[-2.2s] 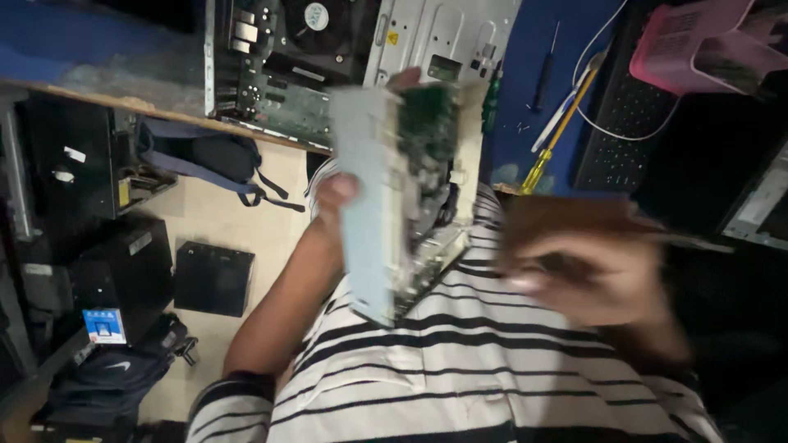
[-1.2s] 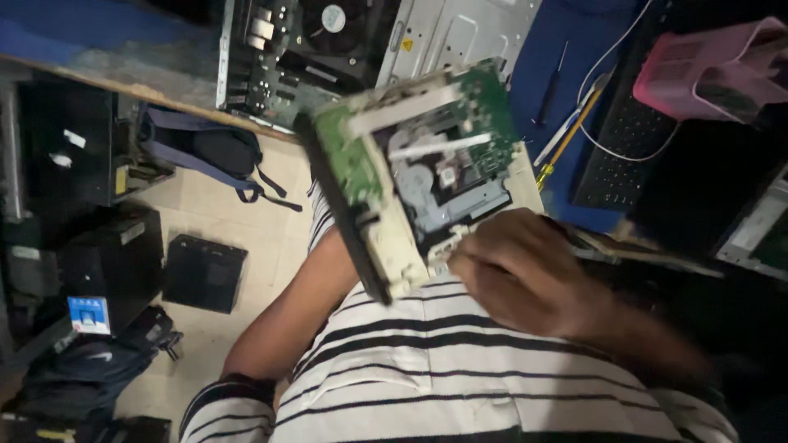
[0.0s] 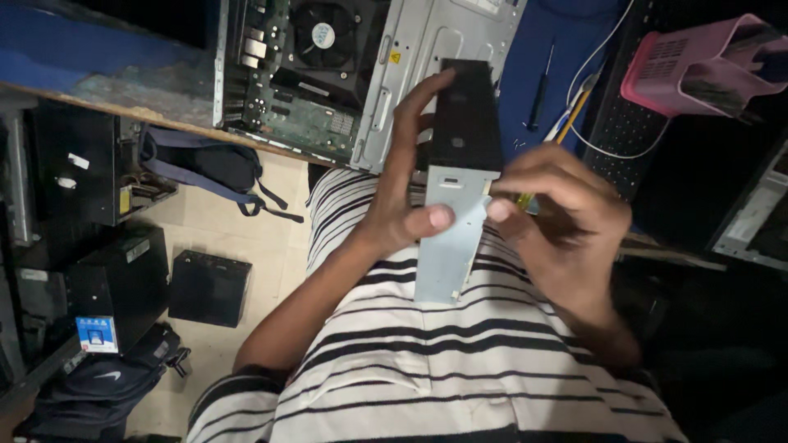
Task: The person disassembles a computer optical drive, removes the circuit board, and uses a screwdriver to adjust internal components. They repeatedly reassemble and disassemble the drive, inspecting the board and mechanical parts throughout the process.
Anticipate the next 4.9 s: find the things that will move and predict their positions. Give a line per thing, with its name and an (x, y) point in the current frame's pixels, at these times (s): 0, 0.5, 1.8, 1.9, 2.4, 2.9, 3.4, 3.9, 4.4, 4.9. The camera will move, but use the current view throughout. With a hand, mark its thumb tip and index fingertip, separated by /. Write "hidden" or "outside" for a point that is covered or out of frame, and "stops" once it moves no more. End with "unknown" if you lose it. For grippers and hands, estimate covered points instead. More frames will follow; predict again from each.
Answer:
opened optical drive: (461, 178) (453, 174) (421, 212) (424, 210) (426, 224) (428, 222) (424, 198) (490, 143) (486, 121) (496, 125)
left hand: (449, 215)/(434, 88) (458, 223)/(427, 98) (380, 192)/(463, 119) (380, 201)/(454, 137) (404, 217)/(428, 131) (404, 185)/(434, 151) (354, 162)/(369, 95) (407, 175)/(406, 122) (408, 182)/(395, 94) (426, 202)/(387, 81)
right hand: (491, 202)/(500, 185) (486, 198)/(496, 214) (424, 189)/(431, 187) (427, 189)/(435, 188) (426, 231)/(435, 211) (435, 216)/(439, 207) (498, 168)/(513, 102) (563, 184)/(531, 127) (538, 215)/(566, 109) (545, 219)/(577, 109)

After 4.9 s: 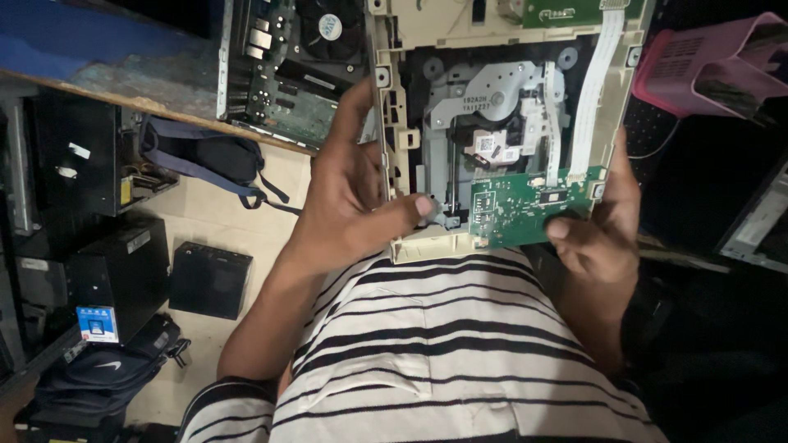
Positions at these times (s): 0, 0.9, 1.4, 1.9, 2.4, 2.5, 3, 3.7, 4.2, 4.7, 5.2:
opened optical drive: (502, 123) (490, 123) (492, 127) (505, 112) (483, 156) (483, 172) (465, 210) (485, 191) (472, 187) (478, 187) (491, 196)
left hand: (429, 200)/(392, 75) (413, 198)/(390, 84) (415, 195)/(395, 84) (401, 189)/(377, 66) (397, 138)/(398, 76) (413, 135)/(415, 89) (427, 178)/(440, 127) (387, 163)/(406, 98) (379, 162)/(397, 97) (413, 162)/(421, 86) (459, 160)/(457, 64)
right hand: (549, 219)/(584, 109) (543, 228)/(581, 118) (542, 233)/(584, 113) (508, 240)/(598, 158) (454, 195)/(454, 164) (445, 203)/(445, 183) (447, 223)/(452, 215) (647, 184)/(689, 99) (598, 155)/(593, 135) (603, 126)/(570, 147) (536, 110)/(514, 109)

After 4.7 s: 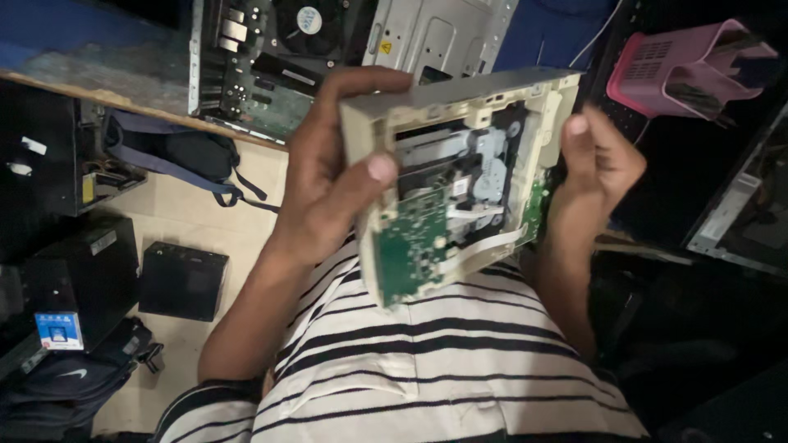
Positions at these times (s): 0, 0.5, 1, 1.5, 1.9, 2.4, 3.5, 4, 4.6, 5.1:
opened optical drive: (458, 185) (472, 193) (437, 131) (429, 123) (430, 124) (450, 144) (444, 154) (455, 151) (452, 141) (455, 136)
left hand: (392, 160)/(399, 82) (438, 158)/(435, 59) (345, 58)/(377, 44) (325, 61)/(360, 61) (327, 62)/(357, 72) (330, 71)/(386, 69) (320, 79)/(385, 63) (383, 116)/(385, 77) (387, 123)/(381, 83) (386, 134)/(377, 97)
right hand: (579, 122)/(548, 144) (515, 106)/(493, 105) (514, 126)/(498, 131) (525, 119)/(510, 140) (527, 120)/(509, 133) (551, 138)/(563, 95) (590, 152)/(589, 99) (447, 207)/(456, 180) (442, 213)/(448, 193) (440, 206)/(451, 197)

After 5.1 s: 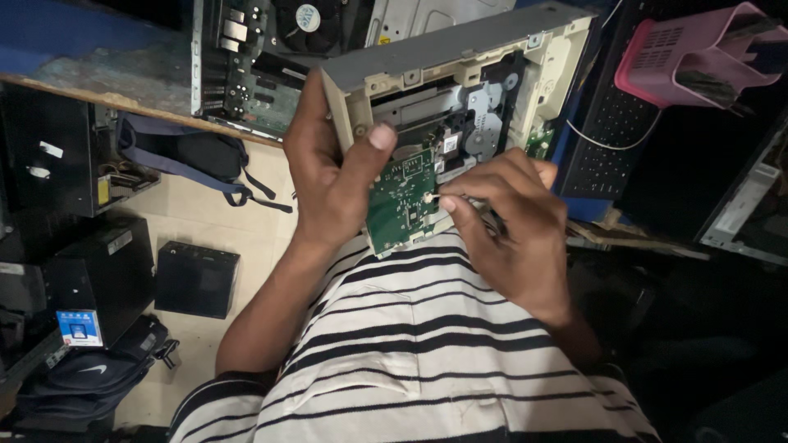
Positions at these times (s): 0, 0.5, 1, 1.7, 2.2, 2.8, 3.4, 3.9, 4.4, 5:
opened optical drive: (453, 129) (458, 123) (459, 120) (456, 123) (457, 123) (459, 124) (453, 122) (447, 115) (438, 100) (414, 103)
left hand: (383, 129)/(374, 92) (402, 148)/(375, 94) (399, 161)/(370, 93) (400, 158)/(375, 98) (404, 159)/(376, 89) (404, 168)/(376, 89) (401, 166)/(368, 84) (394, 168)/(357, 86) (377, 126)/(351, 81) (362, 70)/(347, 59)
right hand: (440, 201)/(450, 191) (445, 195)/(453, 188) (457, 194)/(465, 191) (451, 196)/(461, 191) (452, 194)/(459, 190) (453, 202)/(461, 193) (457, 209)/(470, 187) (455, 195)/(460, 190) (446, 194)/(457, 165) (516, 145)/(519, 140)

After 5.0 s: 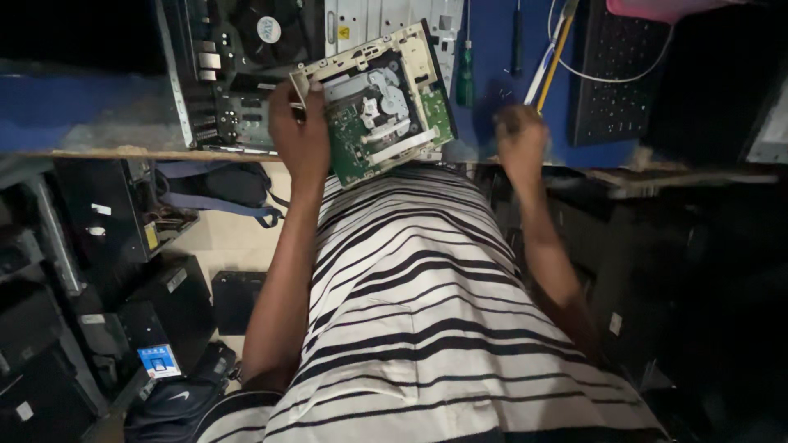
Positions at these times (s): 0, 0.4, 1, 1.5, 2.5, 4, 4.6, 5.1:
black precision screwdriver: (518, 39) (518, 39) (518, 39) (537, 30) (469, 138) (461, 130) (453, 126) (455, 134)
left hand: (314, 87)/(299, 78) (312, 93)/(291, 74) (430, 161)/(429, 148) (384, 139)/(376, 129) (360, 140)/(352, 132) (351, 143)/(344, 133) stops
right hand: (502, 121)/(504, 115) (495, 90)/(495, 87) (454, 150)/(449, 150) (535, 27)/(545, 20) (513, 134)/(517, 135) (478, 124)/(497, 112) (475, 119)/(490, 107) (476, 123)/(497, 117)

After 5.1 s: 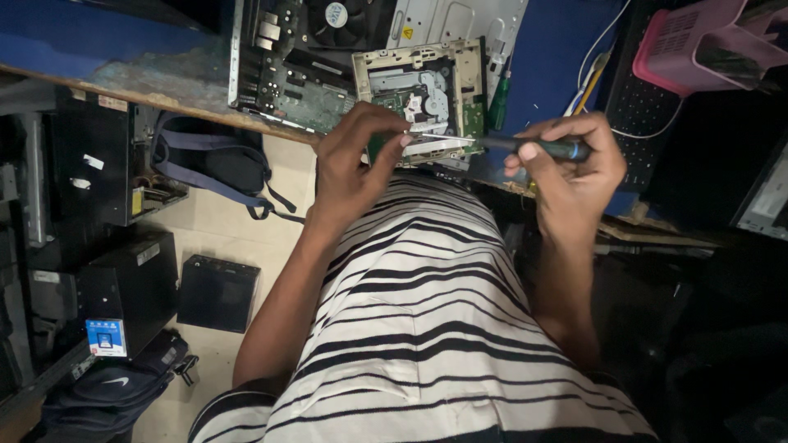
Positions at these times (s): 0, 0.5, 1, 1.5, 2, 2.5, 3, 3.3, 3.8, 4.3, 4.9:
black precision screwdriver: (507, 144) (509, 150) (480, 134) (422, 118) (398, 113) (398, 112) (391, 113) (389, 115) (394, 115) (397, 116) (458, 125)
left hand: (405, 136)/(399, 126) (401, 142)/(408, 131) (391, 149)/(391, 137) (374, 127)/(375, 116) (373, 115)/(372, 108) (371, 114)/(370, 97) (369, 112)/(368, 95) (370, 111)/(370, 98) (372, 114)/(371, 98) (374, 117)/(372, 104) (374, 116)/(368, 109)
right hand: (528, 138)/(551, 135) (526, 147)/(551, 143) (492, 131)/(509, 122) (425, 120)/(433, 111) (405, 128)/(404, 112) (406, 127)/(412, 120) (402, 128)/(404, 120) (404, 133)/(403, 123) (408, 133)/(410, 122) (409, 132)/(408, 119) (471, 124)/(491, 113)

